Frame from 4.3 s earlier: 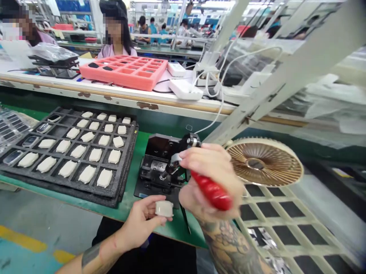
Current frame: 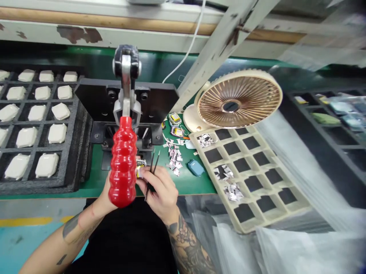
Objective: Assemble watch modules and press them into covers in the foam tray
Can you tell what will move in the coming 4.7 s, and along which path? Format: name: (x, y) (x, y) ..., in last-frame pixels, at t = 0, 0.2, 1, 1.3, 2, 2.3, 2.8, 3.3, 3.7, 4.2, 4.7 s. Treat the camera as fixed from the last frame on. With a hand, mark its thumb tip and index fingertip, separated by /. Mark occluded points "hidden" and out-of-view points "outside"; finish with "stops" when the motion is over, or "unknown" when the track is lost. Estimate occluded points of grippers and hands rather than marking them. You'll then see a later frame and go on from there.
black tweezers: (152, 174) (159, 168) (171, 183) (174, 187) (174, 178) (182, 182) (283, 173) (161, 169) stops
watch module with yellow battery: (140, 169) (142, 169) hidden hidden hidden hidden (140, 173) (141, 175) (140, 177) stops
left hand: (139, 174)/(138, 158) (140, 176)/(139, 159) (144, 171)/(139, 163) (146, 177)/(141, 162) (140, 175)/(140, 164) (139, 173)/(141, 160) (141, 174)/(141, 163) (143, 178)/(143, 171) (142, 180)/(143, 171) (144, 181)/(144, 172) (144, 182)/(146, 177)
right hand: (141, 178)/(138, 173) (144, 176)/(145, 170) (166, 182)/(166, 176) (162, 182)/(160, 177) (158, 177)/(154, 176) (170, 180)/(168, 175) (238, 167)/(227, 173) (164, 169)/(155, 162) (227, 174)/(222, 171) (223, 175)/(218, 176) (181, 175)/(181, 176)

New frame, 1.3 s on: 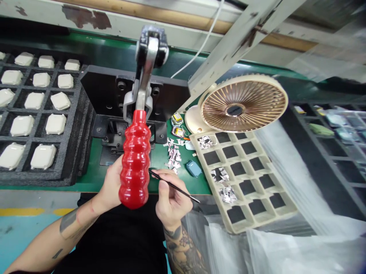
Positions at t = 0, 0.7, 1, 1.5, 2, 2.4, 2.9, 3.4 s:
black tweezers: (174, 186) (174, 178) (181, 183) (288, 181) (160, 168) stops
left hand: (145, 175)/(141, 160) (139, 173)/(140, 162) (138, 171)/(141, 158) (140, 172)/(140, 160) (142, 175)/(142, 168) (141, 178)/(142, 169) (143, 179)/(143, 169) (143, 180)/(145, 175)
right hand: (161, 181)/(160, 176) (157, 176)/(154, 175) (169, 179)/(168, 174) (243, 171)/(230, 176) (163, 168)/(154, 161) (224, 177)/(219, 173) (220, 177)/(215, 178) (181, 175)/(181, 176)

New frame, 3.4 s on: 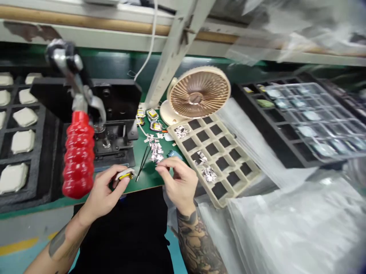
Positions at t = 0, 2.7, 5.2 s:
cream watch cover: hidden (131, 174) (95, 177)
right hand: (160, 164)/(160, 166) (127, 182)/(128, 173) (113, 160)/(98, 147)

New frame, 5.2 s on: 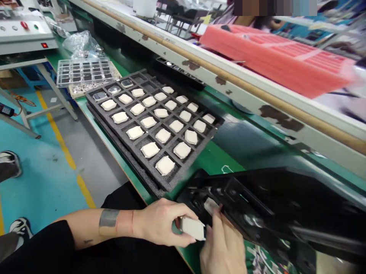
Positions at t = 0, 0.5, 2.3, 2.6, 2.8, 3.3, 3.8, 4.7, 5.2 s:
cream watch cover: (211, 205) (232, 261) hidden hidden hidden hidden hidden hidden hidden
cream watch cover: (193, 228) (212, 219) hidden hidden hidden hidden hidden hidden hidden
watch module with yellow battery: (127, 83) (127, 83) hidden hidden hidden (206, 245) (211, 250) (218, 257) (218, 260)
left hand: (196, 245)/(198, 223) (205, 221)/(211, 215) (142, 86)/(136, 79) (143, 88)/(134, 86) unknown
right hand: (208, 227)/(214, 206) (230, 272)/(241, 251) unknown

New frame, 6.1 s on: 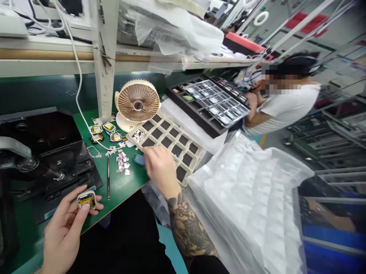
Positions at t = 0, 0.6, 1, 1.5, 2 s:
watch module with yellow battery: (86, 201) (89, 202) (93, 204) (98, 203) (93, 203)
left hand: (88, 200)/(86, 186) (91, 201)/(88, 192) (93, 204)/(94, 197) (102, 204)/(105, 198) (99, 204)/(100, 207)
right hand: (147, 155)/(141, 151) (165, 148)/(161, 145) (162, 152)/(157, 147) (113, 185)/(112, 185) (98, 199)/(94, 197)

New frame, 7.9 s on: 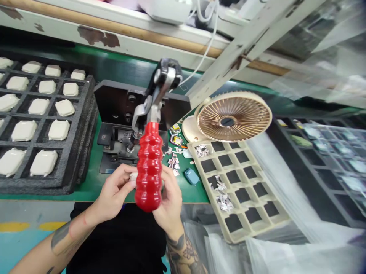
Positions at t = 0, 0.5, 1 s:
red-handled press lever: (150, 167) (150, 167) (130, 188)
cream watch cover: (134, 179) (136, 184) (130, 192)
left hand: (137, 179)/(139, 173) (133, 184)/(143, 182) (133, 200)/(136, 177)
right hand: (145, 185)/(147, 171) (144, 186)/(142, 185) unknown

